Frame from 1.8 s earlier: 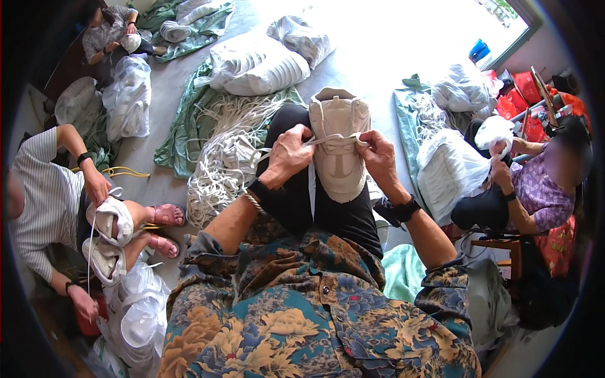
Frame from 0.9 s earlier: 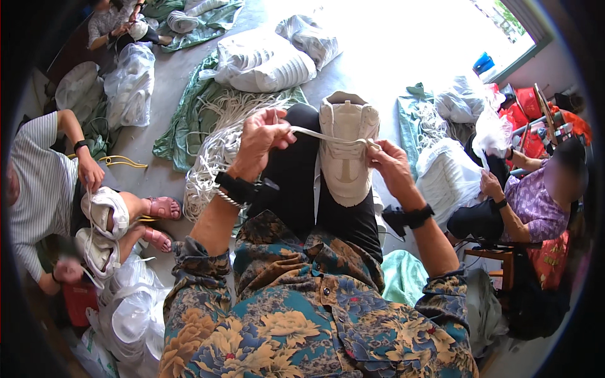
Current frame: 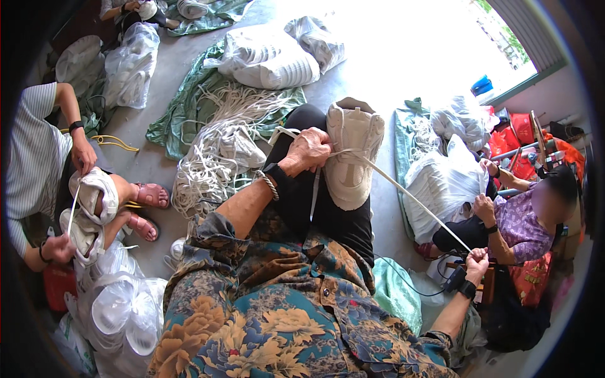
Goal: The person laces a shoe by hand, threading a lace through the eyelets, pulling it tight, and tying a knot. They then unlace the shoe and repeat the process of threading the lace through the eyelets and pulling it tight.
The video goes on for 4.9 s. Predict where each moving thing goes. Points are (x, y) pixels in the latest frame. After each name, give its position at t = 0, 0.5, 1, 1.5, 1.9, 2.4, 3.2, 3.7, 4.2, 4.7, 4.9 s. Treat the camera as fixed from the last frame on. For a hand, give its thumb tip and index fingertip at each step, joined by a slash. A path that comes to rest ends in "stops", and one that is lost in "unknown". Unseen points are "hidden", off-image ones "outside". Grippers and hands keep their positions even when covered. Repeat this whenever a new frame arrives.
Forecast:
white shoelace: (354, 153) (351, 153) (350, 154) (353, 156) (346, 152) (347, 154) (356, 153) (346, 145) (350, 139) (336, 143) (335, 144)
left hand: (329, 146)/(330, 153) (331, 143)/(330, 136) (325, 136)/(337, 128) (337, 142)/(334, 134) (383, 237)/(380, 234) (355, 146)/(361, 140) (353, 131)/(356, 130) (306, 114)/(306, 116) (253, 107)/(260, 108) (119, 150)/(123, 144) (116, 156)/(120, 155)
right hand: (486, 249)/(485, 248) (412, 180)/(404, 179) (382, 160)/(375, 162) (380, 161)/(374, 162) (375, 154)/(372, 157) (372, 145)/(373, 146) (372, 148)/(366, 136) (377, 151)/(377, 147) (400, 135)/(402, 138) (428, 141)/(421, 139) (370, 143)/(364, 144)

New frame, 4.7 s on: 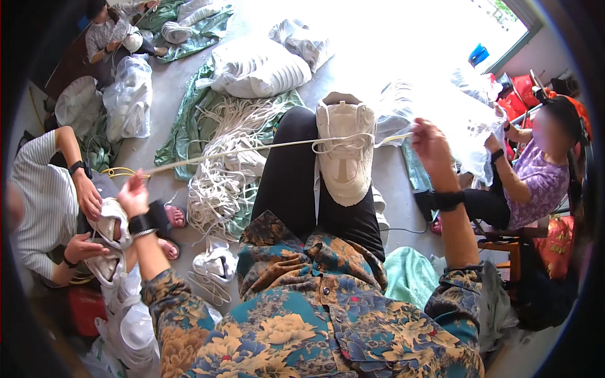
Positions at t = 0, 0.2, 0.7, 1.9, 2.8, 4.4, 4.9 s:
white shoelace: (331, 140) (330, 142) (341, 142) (351, 145) (347, 139) (353, 139) (353, 140)
left hand: (132, 177)/(135, 171) (129, 183)/(133, 181) (321, 150)/(320, 147) (343, 150)/(344, 150) (331, 145)/(335, 138) (317, 142)/(323, 140) (326, 137)/(325, 145)
right hand: (425, 123)/(418, 122) (363, 135)/(358, 136) (362, 133)/(367, 133) (360, 145)/(358, 138) (358, 136)/(362, 134) (526, 184)/(523, 186) (503, 235)/(501, 233)

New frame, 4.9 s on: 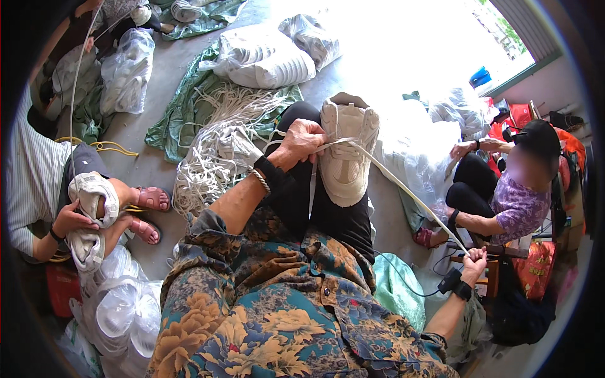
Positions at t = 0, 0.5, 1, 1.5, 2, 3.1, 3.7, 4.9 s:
white shoelace: (352, 142) (348, 142) (348, 142) (344, 143) (336, 139) (345, 142) (347, 147) (349, 142)
left hand: (329, 135)/(327, 143) (325, 132)/(323, 133) (327, 132)/(323, 132) (327, 132)/(324, 131) (324, 128)/(336, 122) (400, 221)/(397, 216) (361, 131)/(356, 130) (343, 131)/(335, 128)
right hand: (486, 248)/(484, 246) (400, 166)/(397, 163) (371, 139)/(368, 137) (365, 135)/(366, 131) (337, 130)/(336, 127) (370, 135)/(362, 124) (374, 143)/(375, 134) (365, 128)/(365, 122)

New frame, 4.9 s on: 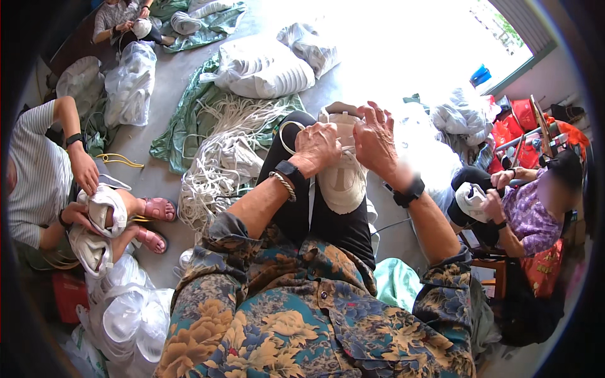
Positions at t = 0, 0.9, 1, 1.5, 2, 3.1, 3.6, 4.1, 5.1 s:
white shoelace: (344, 149) (342, 151) (342, 151) (326, 149) (341, 152) (338, 150) (338, 151) (343, 145) (341, 144)
left hand: (338, 139)/(331, 137) (336, 142)/(330, 139) (337, 140)/(330, 138) (294, 145)/(293, 149) (317, 181)/(326, 180) (335, 140)/(334, 137) (339, 139)/(337, 138) (319, 135)/(319, 131) (250, 132)/(244, 125)
right hand: (360, 135)/(360, 129) (351, 141)/(352, 137) (351, 143)/(351, 138) (344, 142)/(340, 136) (272, 185)/(268, 177) (350, 133)/(349, 132) (351, 139)/(351, 135) (387, 127)/(388, 128) (488, 167)/(488, 165)

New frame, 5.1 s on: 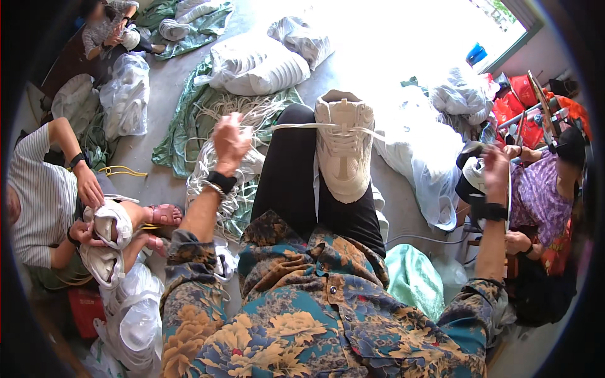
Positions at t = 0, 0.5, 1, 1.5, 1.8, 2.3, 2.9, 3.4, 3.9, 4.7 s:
white shoelace: (340, 132) (340, 136) (341, 136) (338, 132) (339, 133) (339, 130) (344, 130) (338, 132) (338, 133) (327, 137)
left hand: (247, 129)/(241, 124) (328, 131)/(327, 130) (327, 135)/(324, 129) (312, 129)/(313, 124) (316, 129)/(314, 130) (303, 123)/(301, 122) (208, 125)/(210, 126) (164, 179)/(165, 176) (311, 122)/(312, 124) (316, 126)/(316, 127)
right hand: (492, 144)/(491, 142) (352, 137)/(352, 132) (353, 133)/(355, 132) (362, 129)/(355, 122) (356, 124)/(358, 123) (374, 119)/(372, 122) (492, 181)/(491, 180) (365, 130)/(360, 135) (360, 122)/(364, 126) (332, 125)/(331, 123)

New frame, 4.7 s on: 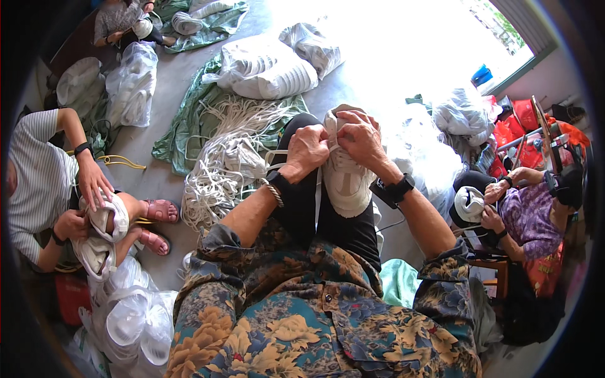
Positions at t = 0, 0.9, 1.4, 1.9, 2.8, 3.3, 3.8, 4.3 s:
white shoelace: (335, 150) (328, 144) (358, 150) (343, 139) (354, 140) stops
left hand: (326, 138)/(325, 139) (377, 160)/(375, 160) (361, 138)/(359, 137) (263, 117)/(261, 118) (228, 111)/(232, 114) (275, 126)/(275, 124) (322, 163)/(324, 163) (326, 132)/(325, 136)
right hand: (342, 139)/(340, 136) (377, 142)/(368, 127) (373, 142)/(373, 134) (366, 137)/(362, 129) (442, 120)/(436, 117) (460, 123)/(455, 119) (455, 128)/(450, 125) (475, 133)/(470, 129)

